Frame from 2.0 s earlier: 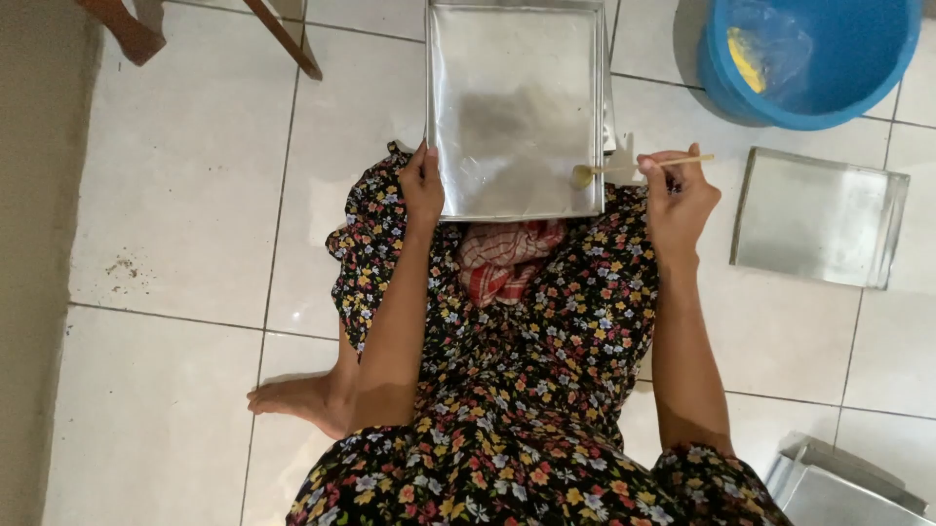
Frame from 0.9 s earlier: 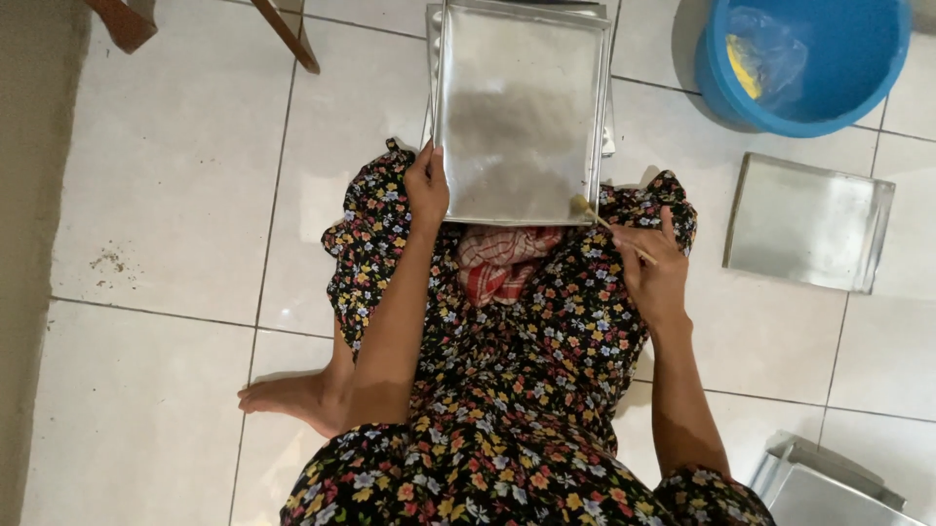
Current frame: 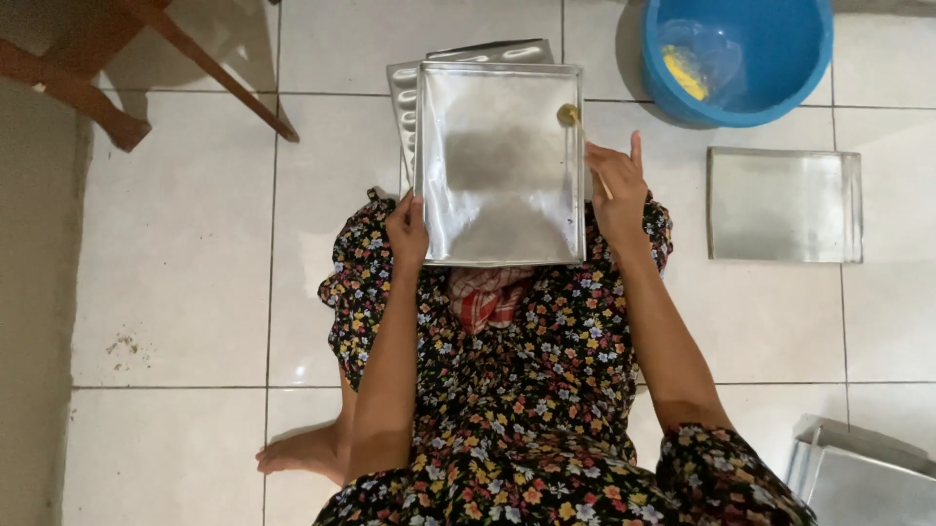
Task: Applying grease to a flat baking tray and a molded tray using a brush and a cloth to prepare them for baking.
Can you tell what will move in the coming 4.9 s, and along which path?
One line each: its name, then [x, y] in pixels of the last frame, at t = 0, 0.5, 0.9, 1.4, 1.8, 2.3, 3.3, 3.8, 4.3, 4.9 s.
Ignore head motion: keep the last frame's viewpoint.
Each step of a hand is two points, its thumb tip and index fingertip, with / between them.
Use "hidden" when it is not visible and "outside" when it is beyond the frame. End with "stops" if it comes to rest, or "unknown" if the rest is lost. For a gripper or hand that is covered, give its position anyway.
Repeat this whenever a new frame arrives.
flat metal baking tray: [500, 164] [493, 160] [500, 167] [513, 175] [515, 171] [522, 179] [509, 181] [514, 182] [514, 177] [521, 181]
wooden-handled pastry brush: [588, 152] [582, 206] [564, 168] [506, 163] [481, 153] [541, 149] [576, 159] [506, 146] [482, 201] [483, 227]
left hand: [417, 197]/[416, 182] [413, 198]/[412, 183] [420, 203]/[419, 190] [427, 207]/[428, 196] [437, 212]/[425, 181] [448, 218]/[435, 183] [449, 228]/[432, 185] stops
right hand: [592, 158]/[580, 155] [587, 217]/[581, 218] [565, 186]/[559, 186] [516, 170]/[519, 183] [480, 171]/[481, 177] [544, 159]/[544, 163] [573, 162]/[576, 166] [502, 149]/[498, 143] [478, 203]/[473, 196] [478, 230]/[471, 221]

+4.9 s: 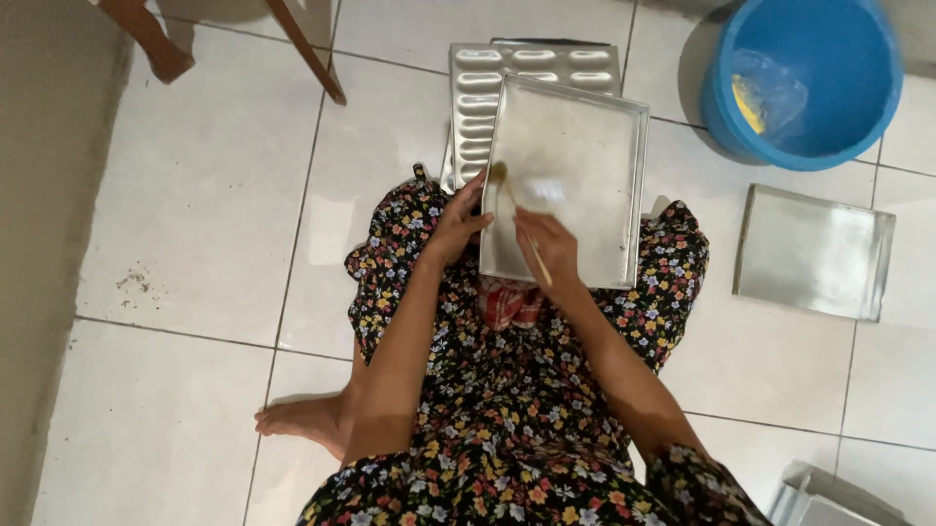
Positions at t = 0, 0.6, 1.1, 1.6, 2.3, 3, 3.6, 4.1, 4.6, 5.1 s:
flat metal baking tray: [566, 184] [560, 185] [554, 187] [546, 190] [539, 169] [558, 186] [552, 193] [554, 210] [558, 221] [561, 224]
wooden-handled pastry brush: [524, 225] [536, 270] [539, 296] [561, 236] [513, 280] [520, 254] [551, 272] [552, 318] [554, 192] [593, 191]
left hand: [486, 218]/[478, 173] [478, 226]/[472, 156] [484, 200]/[474, 163] [479, 188]/[463, 147] [455, 151]/[445, 110] [467, 156]/[460, 131] [461, 158]/[449, 123] [474, 175]/[465, 137] [477, 184]/[466, 144] [484, 187]/[472, 145]
right hand: [517, 227]/[513, 217] [529, 268]/[524, 259] [533, 295]/[528, 289] [551, 226]/[551, 222] [502, 275]/[500, 276] [512, 252]/[507, 249] [541, 267]/[538, 266] [542, 309]/[539, 308] [549, 192]/[541, 183] [592, 178]/[590, 181]

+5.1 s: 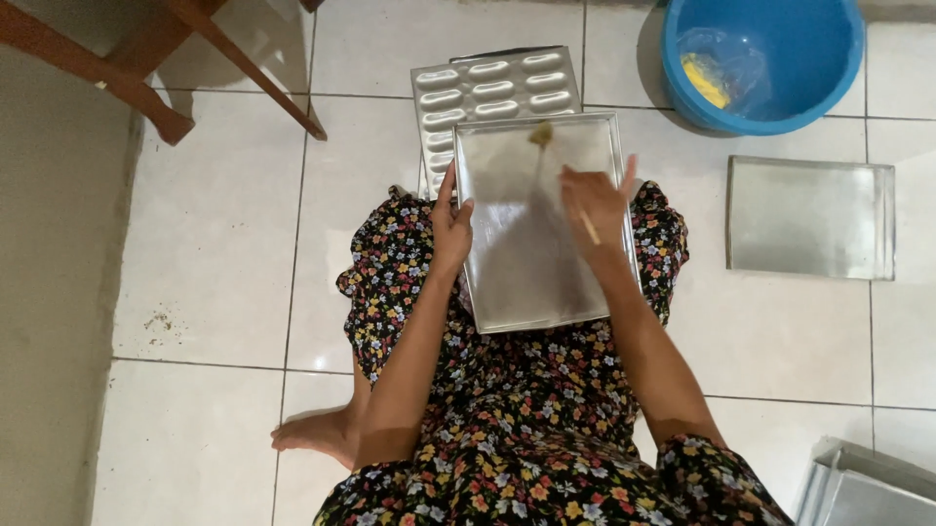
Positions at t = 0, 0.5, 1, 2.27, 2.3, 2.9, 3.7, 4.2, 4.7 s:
flat metal baking tray: [546, 222] [547, 221] [542, 223] [542, 223] [542, 224] [552, 227] [553, 237] stops
wooden-handled pastry brush: [569, 186] [554, 186] [577, 196] [598, 196] [595, 199] [497, 206] [505, 213] [535, 213] [572, 209]
left hand: [467, 197]/[450, 159] [469, 188]/[452, 157] [463, 184]/[448, 156] [470, 188]/[451, 156] [470, 189]/[451, 156] [472, 187]/[461, 157] [475, 186]/[463, 147] stops
right hand: [567, 174]/[564, 176] [549, 175]/[548, 180] [569, 189]/[570, 189] [591, 202]/[594, 195] [589, 205]/[591, 198] [491, 218]/[489, 207] [500, 214]/[494, 205] [526, 209]/[527, 179] [566, 214]/[568, 182]

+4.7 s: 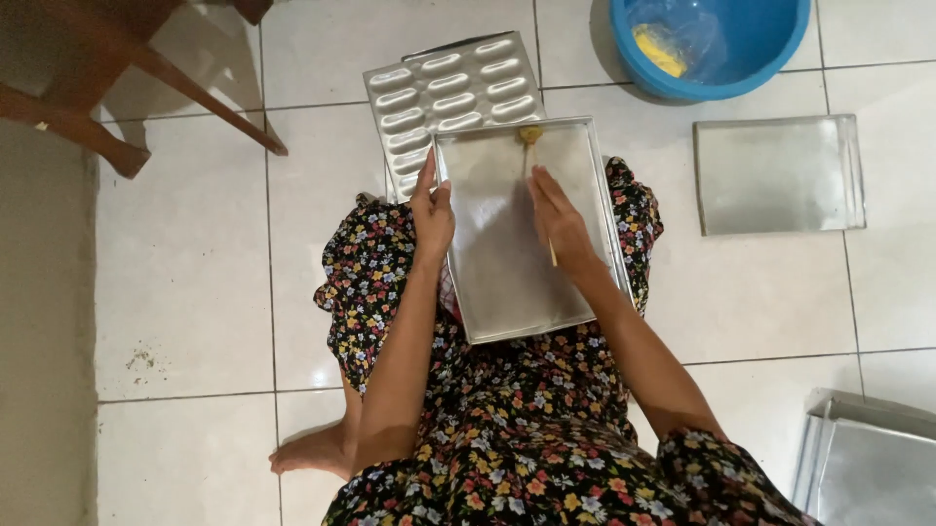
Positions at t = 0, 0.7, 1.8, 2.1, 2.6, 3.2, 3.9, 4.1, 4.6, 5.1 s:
wooden-handled pastry brush: [541, 197] [530, 290] [575, 260] [535, 242] [531, 298] [513, 337] [520, 330] [484, 223] [529, 307] [534, 340]
left hand: [444, 183]/[429, 148] [445, 176]/[417, 131] [440, 163]/[430, 140] [447, 162]/[439, 141] [432, 160]/[434, 143] [436, 168]/[437, 147] [424, 167]/[434, 151] [429, 171]/[437, 155] [430, 165]/[439, 152] [444, 164]/[440, 168]
right hand: [535, 203]/[533, 171] [518, 297]/[507, 278] [562, 260]/[556, 241] [532, 251]/[521, 230] [522, 299]/[506, 281] [502, 340]/[486, 322] [503, 335]/[486, 316] [471, 219]/[458, 200] [513, 297]/[495, 281] [515, 323]/[502, 311]

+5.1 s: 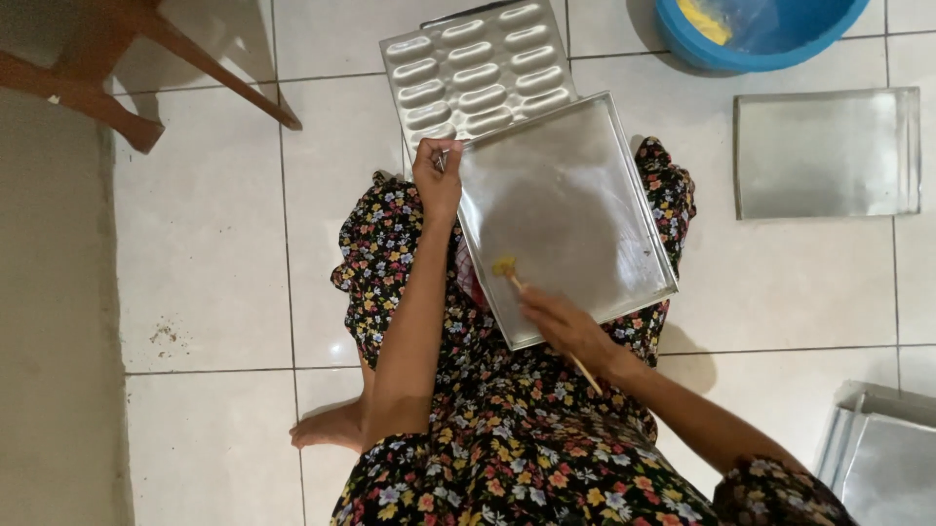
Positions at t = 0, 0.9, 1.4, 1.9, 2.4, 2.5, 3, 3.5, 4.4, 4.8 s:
flat metal baking tray: [559, 221] [558, 236] [558, 239] [554, 248] [555, 242] [563, 246] [575, 237] [577, 229] [571, 228] [580, 227]
wooden-handled pastry brush: [550, 327] [552, 272] [553, 230] [576, 305] [560, 288] [545, 242] [546, 193] [582, 206] [668, 212] [532, 235]
left hand: [460, 141]/[455, 145] [480, 155]/[487, 149] [489, 160]/[482, 163] [492, 157]/[501, 154] [478, 167]/[495, 141] [482, 178]/[497, 146] [489, 186]/[498, 167] [483, 173]/[479, 137] [479, 191]/[467, 137] [486, 174]/[473, 135]
right hand: [531, 310]/[517, 296] [536, 262]/[525, 252] [537, 224]/[523, 212] [559, 299]/[546, 290] [544, 283]/[535, 275] [528, 236]/[519, 228] [533, 182]/[521, 172] [568, 190]/[561, 185] [662, 192]/[656, 186] [517, 217]/[507, 213]

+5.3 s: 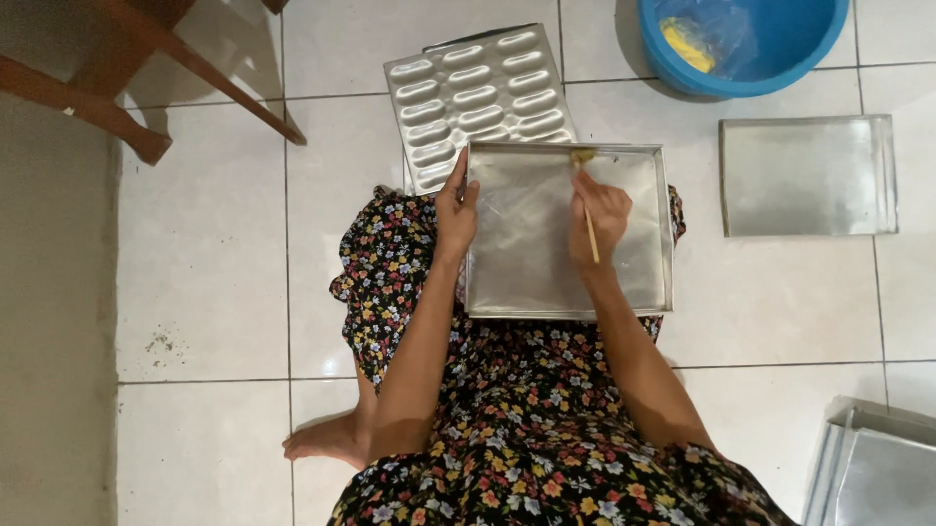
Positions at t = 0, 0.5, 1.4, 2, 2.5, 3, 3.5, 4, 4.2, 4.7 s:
wooden-handled pastry brush: [586, 206] [535, 317] [537, 211] [540, 219] [555, 231] [579, 293] [611, 359] [587, 276] [615, 341] [613, 311]
left hand: [475, 181]/[463, 146] [470, 183]/[459, 151] [469, 187]/[455, 153] [470, 185]/[457, 152] [473, 185]/[458, 153] [467, 187]/[453, 156] [463, 185]/[452, 152] [462, 197]/[430, 155] [461, 174]/[451, 147] [453, 160]/[456, 146]
right hand: [575, 187]/[570, 175] [512, 301]/[505, 295] [511, 193]/[508, 186] [517, 198]/[517, 193] [533, 206]/[530, 205] [547, 270]/[550, 271] [581, 330]/[580, 325] [552, 255]/[556, 253] [581, 316]/[583, 312] [581, 280]/[583, 273]

